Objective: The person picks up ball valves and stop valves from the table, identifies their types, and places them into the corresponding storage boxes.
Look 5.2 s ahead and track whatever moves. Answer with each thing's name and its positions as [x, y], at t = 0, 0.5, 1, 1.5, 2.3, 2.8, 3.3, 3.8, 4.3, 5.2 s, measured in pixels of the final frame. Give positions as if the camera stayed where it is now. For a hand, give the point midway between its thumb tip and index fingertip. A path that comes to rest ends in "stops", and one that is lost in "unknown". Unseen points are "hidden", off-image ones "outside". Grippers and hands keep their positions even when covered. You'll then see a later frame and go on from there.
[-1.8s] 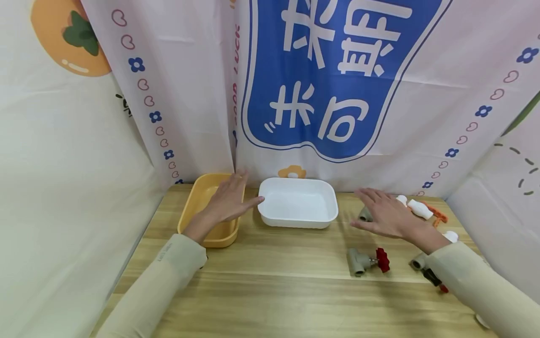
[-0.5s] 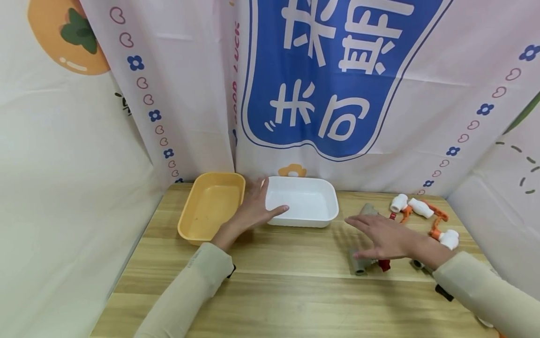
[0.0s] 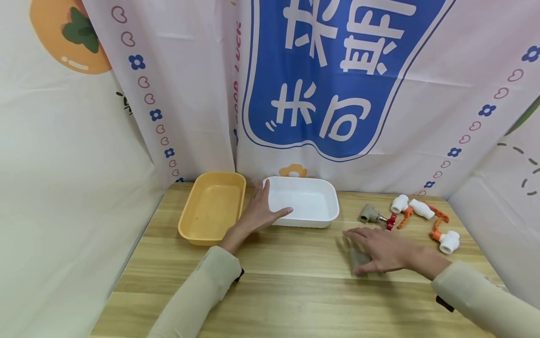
grey stop valve with red handwheel: [359, 260] [359, 260] [359, 261] [359, 262] [356, 261] [357, 256] [356, 252] [354, 241] [353, 227] [337, 209]
right hand: [340, 250] [340, 254] [339, 256] [337, 256] [339, 262] [342, 257] [341, 253] [339, 242] [337, 229] [322, 211]

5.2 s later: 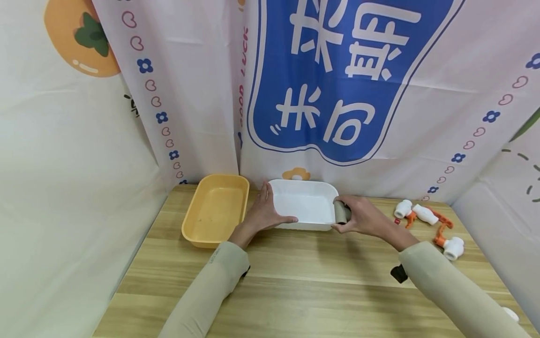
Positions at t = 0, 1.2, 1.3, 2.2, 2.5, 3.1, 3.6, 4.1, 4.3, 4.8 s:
grey stop valve with red handwheel: [342, 212] [324, 196] [322, 195] [307, 187] [304, 186] [297, 187] [294, 187] [289, 189] stops
right hand: [326, 215] [309, 200] [307, 199] [293, 191] [288, 189] [282, 189] [279, 190] [276, 195] stops

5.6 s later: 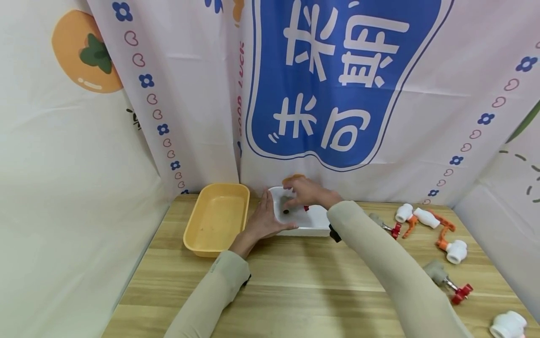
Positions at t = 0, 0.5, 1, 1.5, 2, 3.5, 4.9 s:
grey stop valve with red handwheel: [381, 223] [381, 223] [381, 223] [381, 223] [381, 223] [381, 223] [369, 222]
right hand: [276, 198] [283, 197] [290, 198] [300, 201] [315, 204] [348, 213] [358, 223]

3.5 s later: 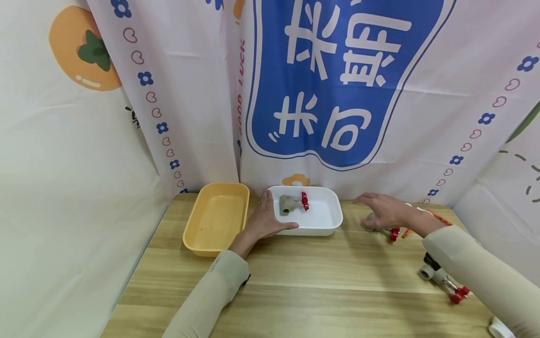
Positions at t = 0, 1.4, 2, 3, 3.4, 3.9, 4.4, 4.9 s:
grey stop valve with red handwheel: [375, 224] [374, 223] [372, 224] [371, 223] [371, 222] [372, 220] [371, 219] [371, 214]
right hand: [348, 213] [358, 223] [358, 224] [358, 225] [359, 224] [359, 224] [358, 223] [357, 217]

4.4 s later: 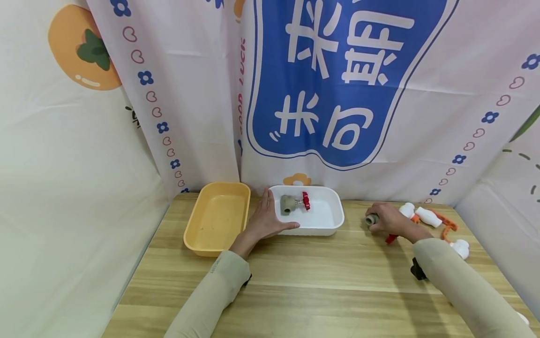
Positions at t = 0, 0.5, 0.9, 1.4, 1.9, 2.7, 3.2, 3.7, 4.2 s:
grey stop valve with red handwheel: [373, 220] [373, 214] [368, 212] [359, 207] [350, 205] [336, 204] [327, 202] [319, 201] [313, 203]
right hand: [360, 223] [359, 217] [355, 214] [345, 211] [336, 209] [323, 208] [314, 206] [306, 204] [299, 208]

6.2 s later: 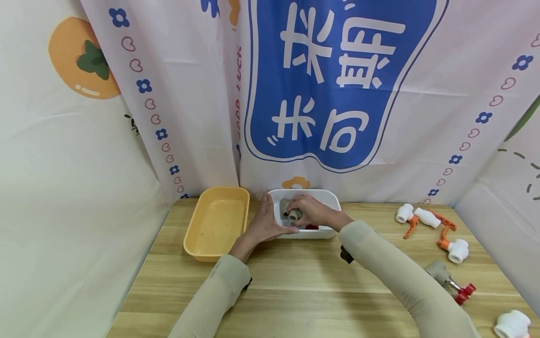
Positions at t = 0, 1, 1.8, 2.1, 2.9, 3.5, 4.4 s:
right hand: [282, 219] [287, 210] [293, 209] [297, 209] [310, 214] [325, 222] [346, 230]

